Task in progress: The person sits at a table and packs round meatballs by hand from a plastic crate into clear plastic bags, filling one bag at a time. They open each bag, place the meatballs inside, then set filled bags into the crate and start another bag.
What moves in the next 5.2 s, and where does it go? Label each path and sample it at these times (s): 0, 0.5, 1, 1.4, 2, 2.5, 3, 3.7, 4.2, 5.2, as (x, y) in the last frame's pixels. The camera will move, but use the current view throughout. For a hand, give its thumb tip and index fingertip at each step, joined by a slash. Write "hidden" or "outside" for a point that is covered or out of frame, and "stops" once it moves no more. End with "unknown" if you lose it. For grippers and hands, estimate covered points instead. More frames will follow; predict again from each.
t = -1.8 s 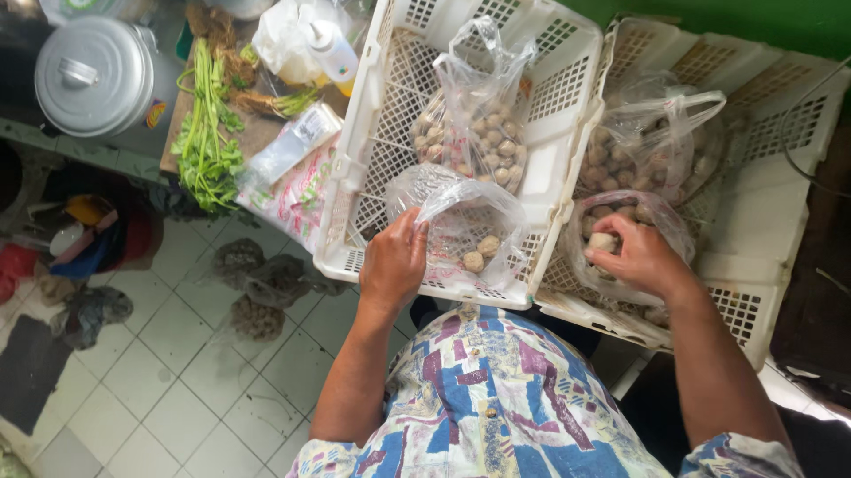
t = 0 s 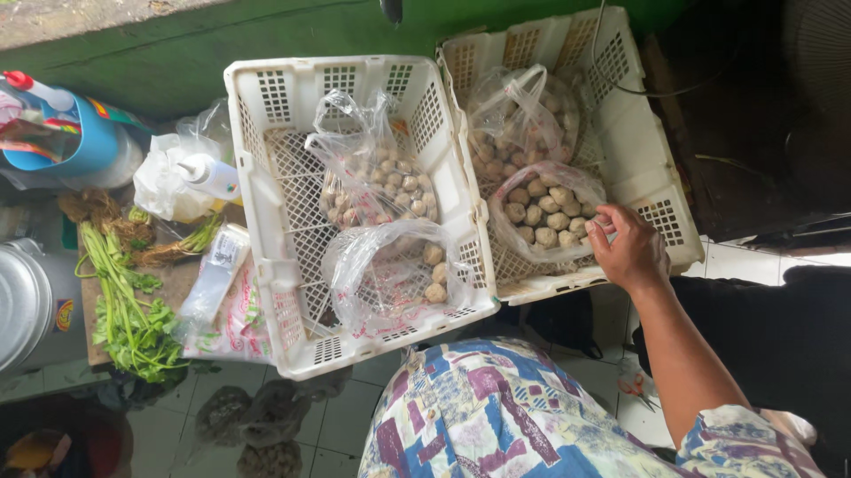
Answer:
round beige meatball: hidden hidden hidden hidden (441, 275) (393, 287) stops
round beige meatball: hidden hidden hidden hidden hidden hidden (458, 272) (391, 264) stops
right hand: (590, 225)/(600, 209) (598, 225)/(611, 213) (590, 224)/(589, 219) (565, 212)/(565, 191) (462, 282)/(448, 264) (543, 216)/(533, 202) (472, 270)/(463, 255) (525, 225)/(530, 205) (471, 260)/(462, 244) (485, 242)/(475, 231)

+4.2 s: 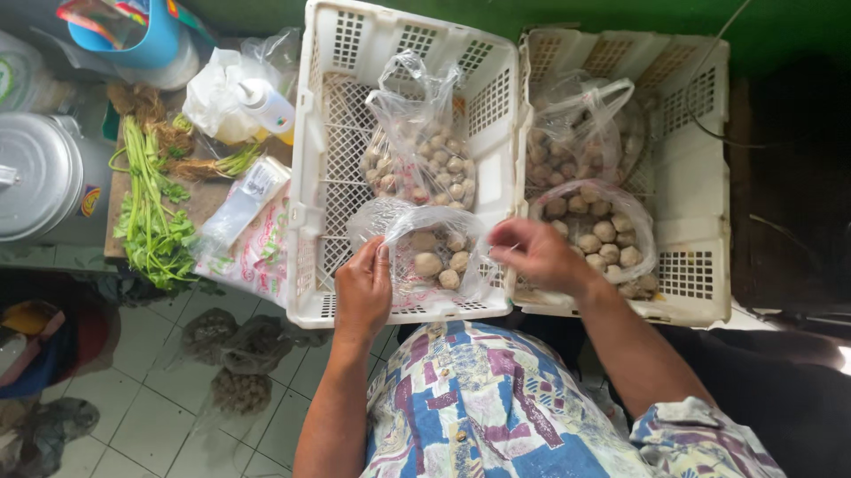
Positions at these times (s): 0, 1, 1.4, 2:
right hand: (499, 258)/(494, 240) (517, 243)/(510, 230) (583, 202)/(574, 186) (521, 240)/(516, 223)

